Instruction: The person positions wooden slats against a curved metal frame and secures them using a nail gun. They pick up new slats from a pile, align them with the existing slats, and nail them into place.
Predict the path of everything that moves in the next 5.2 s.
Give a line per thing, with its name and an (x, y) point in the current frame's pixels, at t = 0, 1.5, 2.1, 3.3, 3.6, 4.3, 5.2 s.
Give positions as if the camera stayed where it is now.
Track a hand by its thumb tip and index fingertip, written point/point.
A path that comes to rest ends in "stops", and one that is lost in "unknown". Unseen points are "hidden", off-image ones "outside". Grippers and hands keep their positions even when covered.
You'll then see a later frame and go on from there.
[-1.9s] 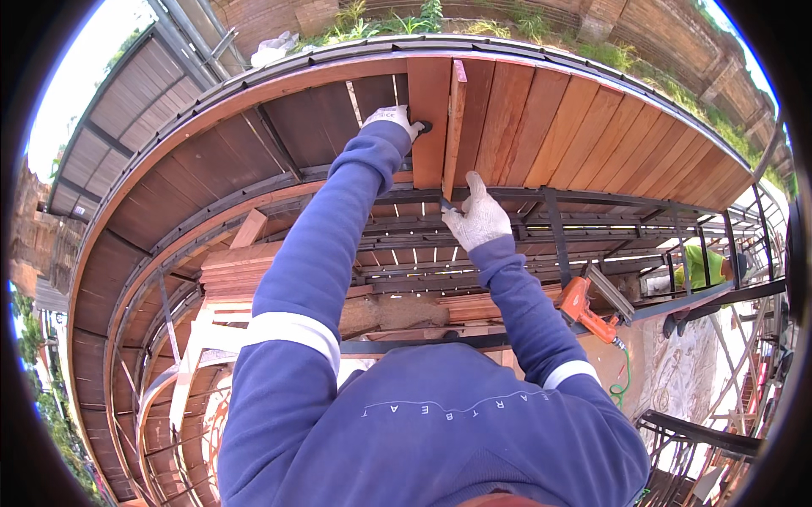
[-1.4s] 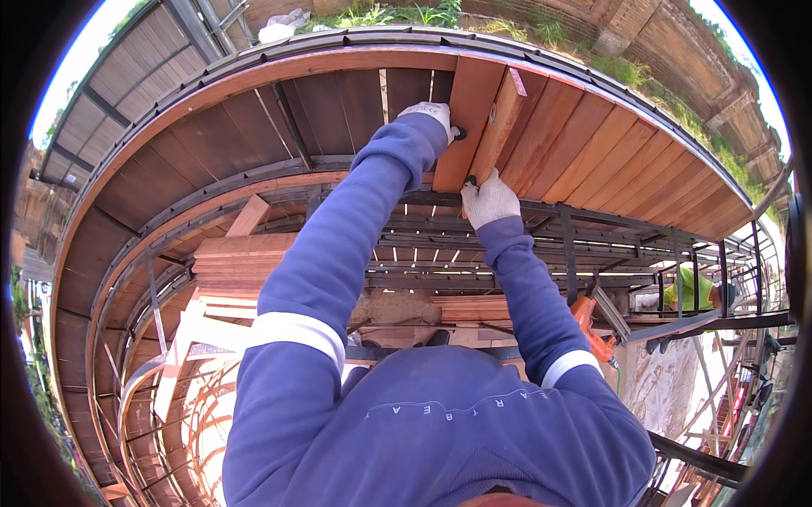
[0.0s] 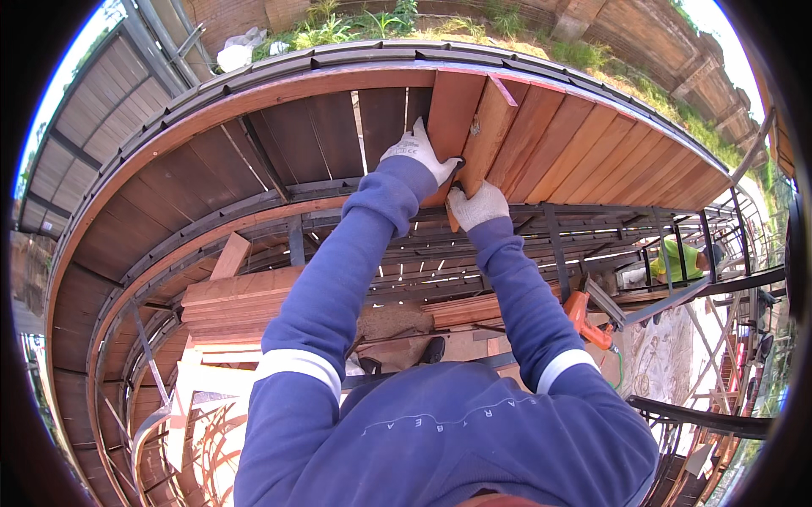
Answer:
orange nail gun: (585, 316) (573, 315) (578, 306) (535, 151) (509, 129) (504, 128) (551, 200)
wooden slat with metal rings: (486, 142) (441, 146) (464, 148) (485, 139) (482, 157) (481, 158) (488, 143)
reddish wooden slat: (452, 125) (414, 123) (437, 126) (459, 119) stops
left hand: (455, 161)/(416, 124) (453, 178)/(389, 137) (470, 179)/(404, 136) (488, 184)/(420, 135) (488, 184)/(426, 134) (490, 186)/(428, 135) (490, 184)/(421, 134)
right hand: (455, 188)/(461, 184) (580, 332)/(585, 322) (569, 340)/(571, 298) (575, 161)/(558, 125) (542, 120)/(537, 105) (534, 114)/(531, 102) (580, 224)/(580, 174)

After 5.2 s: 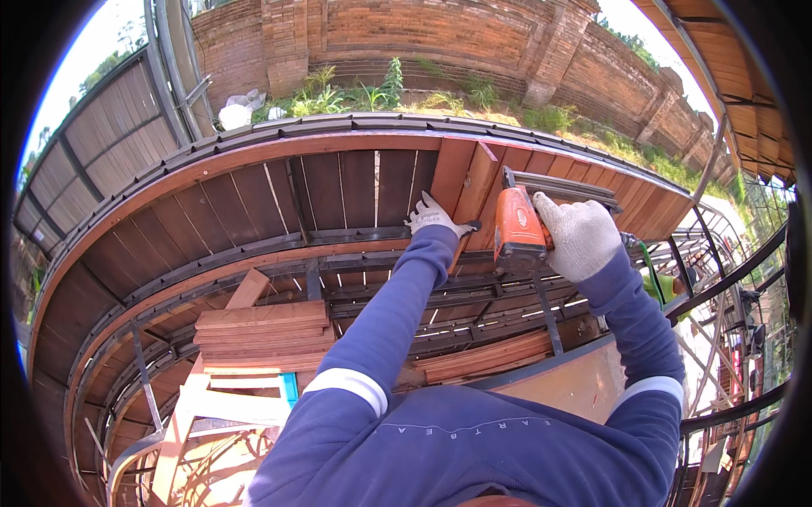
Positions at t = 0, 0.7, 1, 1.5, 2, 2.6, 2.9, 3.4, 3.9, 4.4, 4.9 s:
orange nail gun: (525, 224) (579, 340) (529, 308) (437, 280) (425, 282) (418, 287) (419, 284) (428, 284) (450, 283) (571, 323) (568, 334)
wooden slat with metal rings: (473, 196) (454, 203) (453, 202) (454, 198) (454, 201) (454, 201) (453, 200) (455, 198) (457, 196) (447, 199) (446, 202)
reddish wooden slat: (449, 180) (440, 185) (439, 182) (441, 180) (439, 183) (441, 181) (441, 181) (439, 183) (440, 180) (441, 195) (441, 195)
left hand: (476, 229)/(420, 193) (460, 219)/(407, 176) (461, 213)/(407, 170) (463, 218)/(406, 174) (462, 221)/(404, 178) (462, 222)/(405, 177) (463, 221)/(404, 177) (461, 221)/(405, 176) (464, 218)/(407, 174) (459, 223)/(433, 219) (460, 223)/(436, 230)
right hand: (548, 234)/(542, 199) (556, 359)/(571, 347) (502, 338)/(513, 319) (425, 298)/(429, 291) (421, 293)/(424, 278) (411, 303)/(422, 281) (413, 300)/(425, 277) (439, 287)/(433, 275) (451, 297)/(451, 279) (544, 343)/(556, 328) (546, 352)/(554, 338)

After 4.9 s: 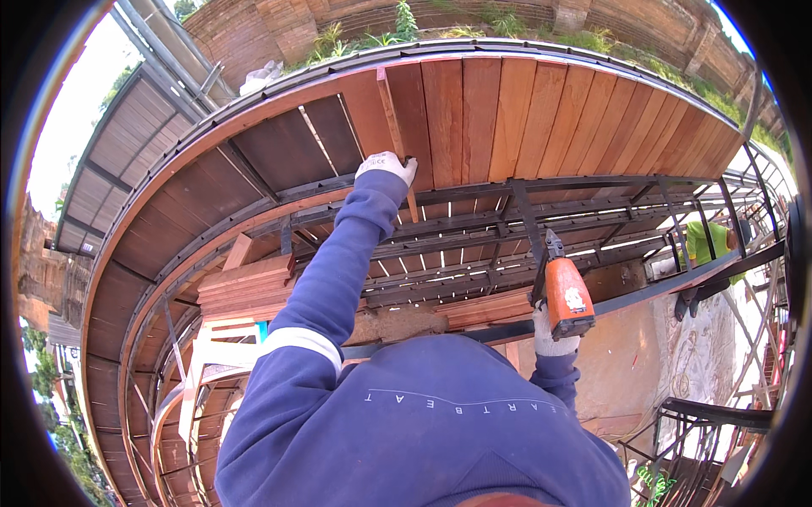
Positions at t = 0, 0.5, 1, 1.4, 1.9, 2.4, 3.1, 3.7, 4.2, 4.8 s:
orange nail gun: (566, 292) (565, 282) (527, 264) (518, 279) (534, 283) (542, 292) (528, 309) stops
wooden slat with metal rings: (396, 139) (311, 239) (370, 306) (366, 303) (358, 303) (369, 301) (347, 300) (399, 273) stops
brown wooden slat: hidden hidden hidden hidden hidden hidden hidden (248, 272) (264, 257) (220, 213)
left hand: (413, 160)/(392, 171) (341, 250)/(333, 253) (389, 320)/(380, 318) (384, 321)/(377, 318) (377, 320)/(368, 320) (389, 324)/(380, 323) (385, 326)/(380, 310) (253, 285)/(245, 270) (259, 278)/(256, 252) (227, 243)/(205, 217)
right hand: (536, 311)/(546, 295) (540, 304)/(553, 285) (544, 279)/(545, 243) (522, 296)/(533, 260) (533, 306)/(541, 273) (550, 312)/(566, 278) (432, 343)/(423, 285) (427, 339)/(442, 295) (426, 333)/(453, 297) (426, 331)/(452, 296)

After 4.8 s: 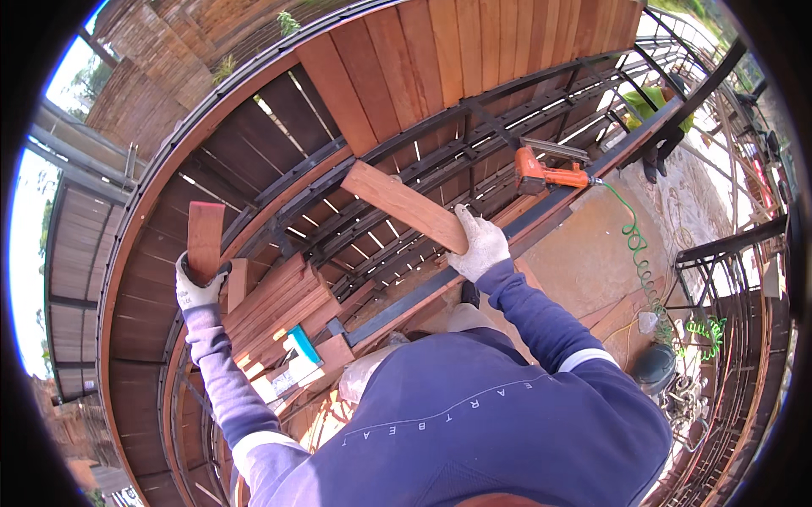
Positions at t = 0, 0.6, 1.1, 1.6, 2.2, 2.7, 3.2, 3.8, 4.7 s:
wooden slat with metal rings: (406, 207) (453, 170) (446, 175) (462, 159) (478, 105) (510, 132) (505, 180) (440, 135) (520, 73)
brown wooden slat: (204, 241) (289, 134) (305, 120) stops
left hand: (223, 269)/(191, 253) (286, 137)/(281, 125) (299, 120)/(291, 116) (301, 120)/(287, 120) (304, 130)/(298, 126) (302, 131)/(297, 128) (305, 130)/(297, 126) (295, 136)/(292, 129) (298, 137)/(294, 133)
right hand: (455, 253)/(463, 207) (480, 249)/(476, 202) (477, 244)/(469, 202) (483, 231)/(471, 196) (453, 152)/(447, 134) (475, 112)/(470, 78) (513, 145)/(472, 124) (476, 121)/(463, 99) (506, 77)/(516, 51)

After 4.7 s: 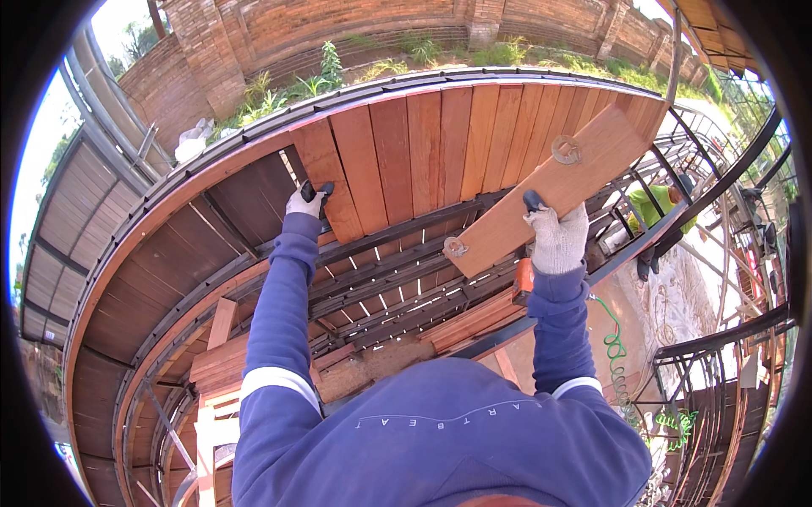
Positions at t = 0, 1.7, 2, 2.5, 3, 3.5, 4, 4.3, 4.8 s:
orange nail gun: (525, 275) (525, 275) (525, 275) (525, 275) (525, 275) (525, 275) (525, 275) (552, 263) (535, 283)
wooden slat with metal rings: (548, 193) (354, 167) (356, 167) (354, 164) (354, 163) (355, 162) (354, 176) stops
brown wooden slat: (327, 180) (344, 173) (345, 172) (343, 173) (341, 176) (333, 178) (322, 186) (312, 191) (300, 196)
left hand: (317, 193)/(314, 187) (337, 185)/(332, 178) (337, 184)/(333, 178) (337, 187)/(329, 178) (334, 192)/(324, 180) (329, 194)/(321, 181) (321, 196)/(299, 188) (313, 202)/(291, 192) (297, 199)/(279, 190)
right hand: (536, 205)/(553, 176) (355, 180)/(367, 153) (356, 184)/(369, 155) (353, 187)/(368, 154) (354, 197)/(368, 155) (355, 199)/(368, 157) (385, 249)/(406, 193) (526, 296)/(536, 259) (552, 302)/(550, 290)

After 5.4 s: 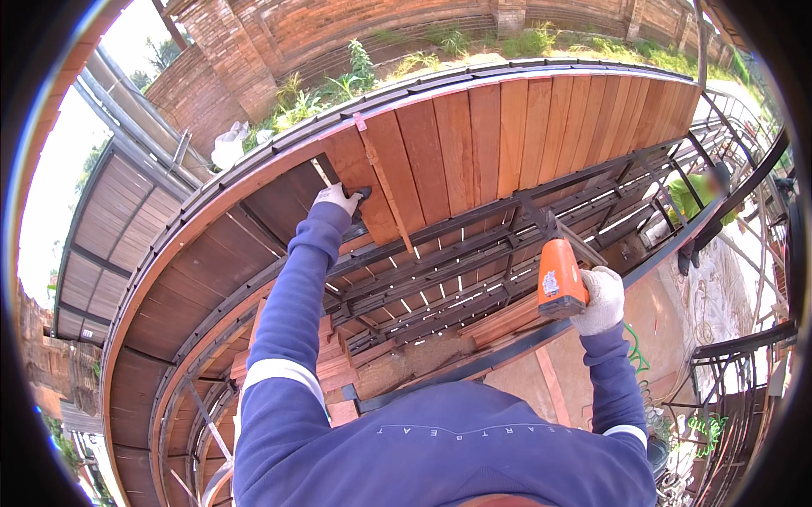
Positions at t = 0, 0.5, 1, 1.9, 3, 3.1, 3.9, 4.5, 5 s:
orange nail gun: (561, 275) (411, 292) (392, 273) (401, 271) (393, 195) (390, 190) (382, 182) (425, 222) (533, 278)
brown wooden slat: (363, 185) (367, 182) (370, 179) (367, 180) (377, 176) (376, 173) (380, 173) (383, 173) (367, 178)
left hand: (357, 195)/(342, 195) (363, 192)/(347, 194) (367, 194)/(354, 195) (366, 193)/(349, 194) (375, 192)/(360, 190) (377, 193)/(362, 190) (378, 192)/(366, 190) (381, 189)/(370, 191) (367, 191)/(348, 194)
right hand: (569, 294)/(577, 278) (422, 315)/(424, 276) (409, 291)/(408, 263) (411, 287)/(416, 260) (380, 245)/(383, 231) (377, 236)/(380, 228) (367, 215)/(373, 215) (415, 260)/(421, 237) (553, 291)/(549, 258)

